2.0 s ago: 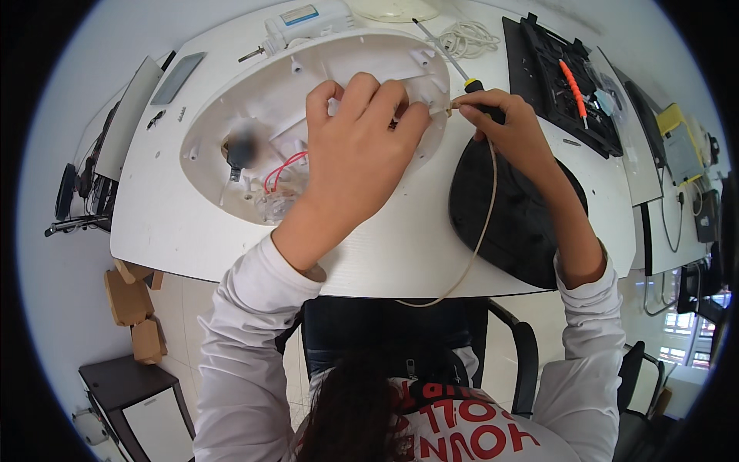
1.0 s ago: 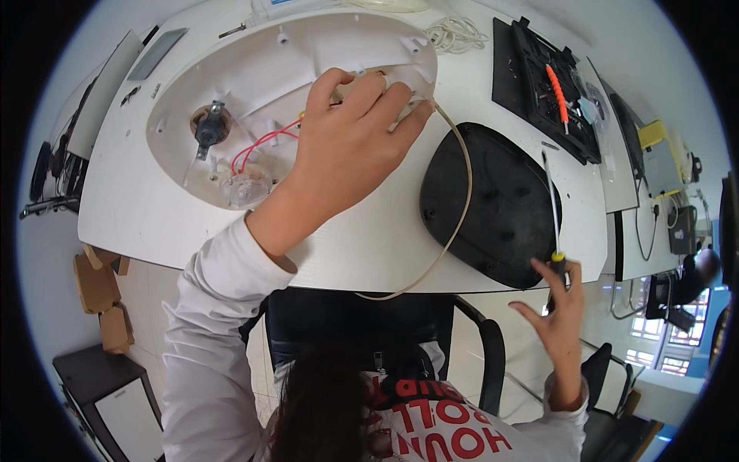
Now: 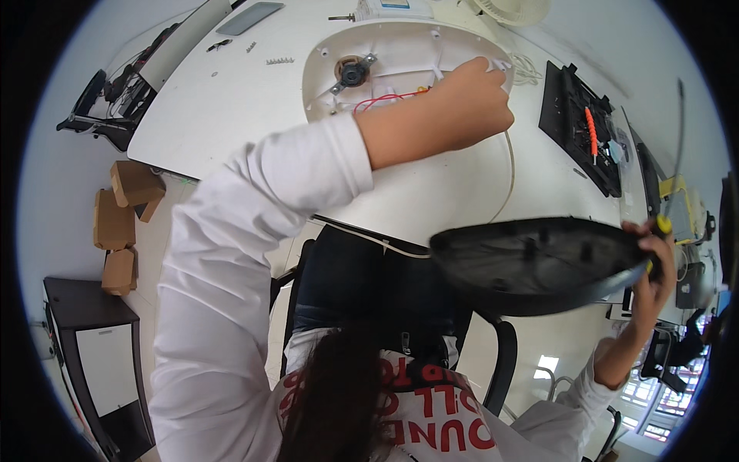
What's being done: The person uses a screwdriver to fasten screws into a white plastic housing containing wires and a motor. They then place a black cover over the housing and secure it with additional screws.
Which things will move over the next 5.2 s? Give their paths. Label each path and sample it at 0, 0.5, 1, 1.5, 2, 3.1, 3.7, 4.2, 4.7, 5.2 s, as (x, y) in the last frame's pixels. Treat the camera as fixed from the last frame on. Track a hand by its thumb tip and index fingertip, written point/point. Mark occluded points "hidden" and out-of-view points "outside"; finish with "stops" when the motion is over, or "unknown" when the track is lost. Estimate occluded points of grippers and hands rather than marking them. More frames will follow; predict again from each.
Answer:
black and yellow screwdriver: (664, 217) (562, 117) (536, 82) (525, 72) (517, 57) (514, 94) (529, 83) (531, 76) (537, 72) (542, 70)
black oval base cover: (538, 264) (451, 172) (420, 126) (416, 124) (403, 103) (395, 100) (398, 98) (398, 97) (405, 96) (409, 96)
white fan housing with motor and cord: (402, 79) (398, 83) (400, 79) (398, 71) (394, 68) (397, 70) (406, 65) (407, 62) (411, 66) (414, 66)
left hand: (470, 113)/(469, 115) (470, 106)/(466, 108) (473, 94)/(489, 89) (416, 69)/(470, 67) (329, 96)/(338, 33) (319, 83)/(312, 41) (322, 85)/(313, 42) (322, 83)/(312, 41) (332, 85)/(319, 42) (338, 91)/(322, 47)
right hand: (630, 260)/(633, 237) (541, 168)/(543, 143) (517, 124)/(522, 100) (507, 114)/(509, 87) (498, 95)/(499, 72) (476, 117)/(498, 92) (483, 101)/(502, 74) (486, 97)/(504, 77) (492, 90)/(509, 72) (496, 84)/(512, 64)

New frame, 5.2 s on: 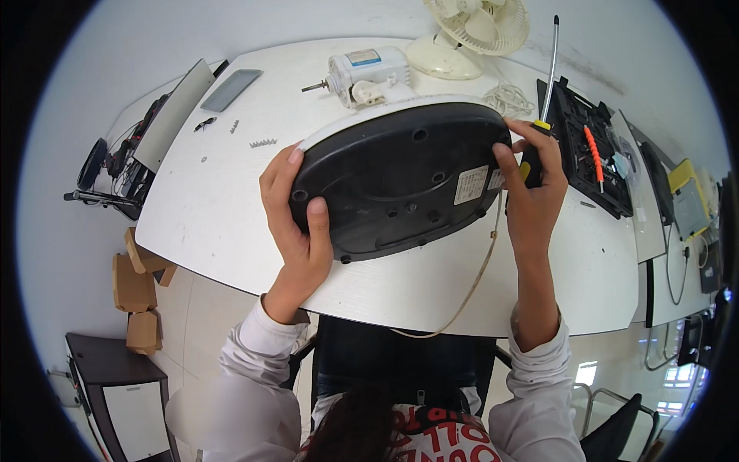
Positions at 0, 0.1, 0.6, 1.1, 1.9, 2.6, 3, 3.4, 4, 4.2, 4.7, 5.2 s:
black and yellow screwdriver: (543, 121) (536, 121) (505, 104) (495, 54) (531, 109) (531, 109) (526, 116) (507, 123) stops
black oval base cover: (401, 180) (398, 179) (385, 172) (365, 132) (418, 176) (450, 187) (438, 191) (398, 193) (388, 186) stops
white fan housing with motor and cord: (397, 155) (395, 154) (383, 148) (365, 115) (392, 136) (428, 146) (417, 147) (398, 142) (394, 129) (394, 129) (395, 126) (397, 124)
small silver screw: hidden hidden hidden hidden (288, 148) (288, 148) (301, 144) (352, 97) (474, 17) (476, 17) (475, 17) (470, 22)
left hand: (320, 200)/(295, 151) (318, 198)/(293, 150) (312, 208)/(274, 167) (278, 148)/(273, 129) (340, 211)/(311, 180) (286, 159)/(282, 156) (302, 149)/(300, 146) (331, 45)/(331, 52) (474, 10)/(474, 19) (473, 16)/(474, 23) (472, 15)/(472, 22) (470, 17)/(465, 28)
right hand: (494, 148)/(509, 120) (496, 141)/(509, 110) (484, 130)/(486, 101) (486, 79)/(483, 59) (531, 150)/(532, 127) (535, 160)/(536, 133) (524, 162)/(526, 136) (488, 170)/(491, 130) (479, 170)/(479, 126) stops

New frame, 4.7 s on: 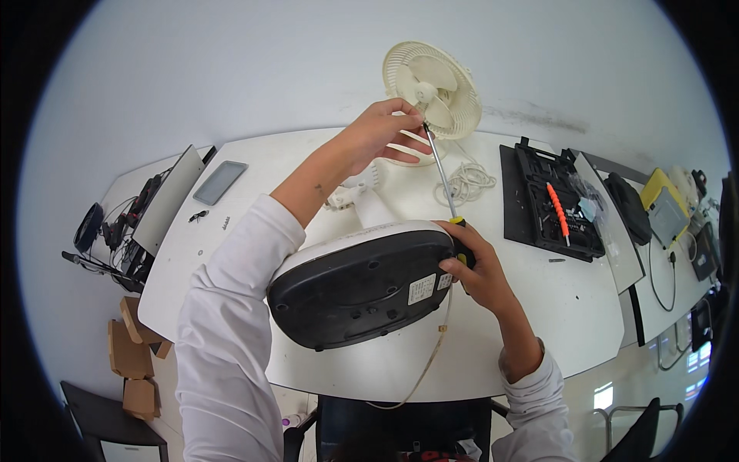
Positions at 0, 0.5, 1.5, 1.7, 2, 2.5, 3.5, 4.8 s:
black and yellow screwdriver: (455, 217) (456, 220) (455, 209) (466, 206) (507, 298) (439, 416) (402, 398) (361, 421)
black oval base cover: (361, 289) (362, 289) (363, 282) (364, 279) (363, 286) (388, 284) (386, 281) (381, 280)
white fan housing with motor and cord: (361, 238) (363, 236) (352, 253) (353, 255) (352, 270) (376, 262) stops
small silver screw: (424, 121) (421, 126) (413, 128) (403, 157) (382, 222) (329, 378) (304, 386) (306, 437)
left hand: (422, 117)/(422, 124) (420, 120)/(418, 129) (312, 297)/(301, 266) (309, 291)/(302, 263) (309, 283)/(306, 256) (340, 281)/(330, 255) (340, 282)/(329, 259) (334, 283)/(327, 264)
right hand: (438, 265)/(435, 225) (438, 264)/(435, 225) (446, 240)/(445, 207) (455, 229)/(459, 191) (503, 335)/(499, 291) (459, 433)/(466, 419) (433, 414)/(436, 404) (393, 431)/(395, 431)

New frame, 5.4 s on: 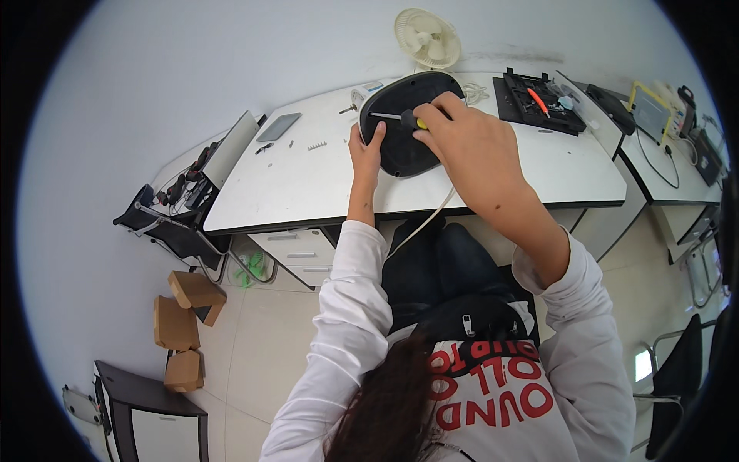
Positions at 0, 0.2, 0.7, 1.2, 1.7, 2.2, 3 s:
right hand: (437, 138)/(429, 115) (429, 150)/(423, 123) (437, 138)/(425, 109) (440, 157)/(422, 124) (436, 159)/(421, 128) (437, 165)/(416, 128) (429, 153)/(407, 115)

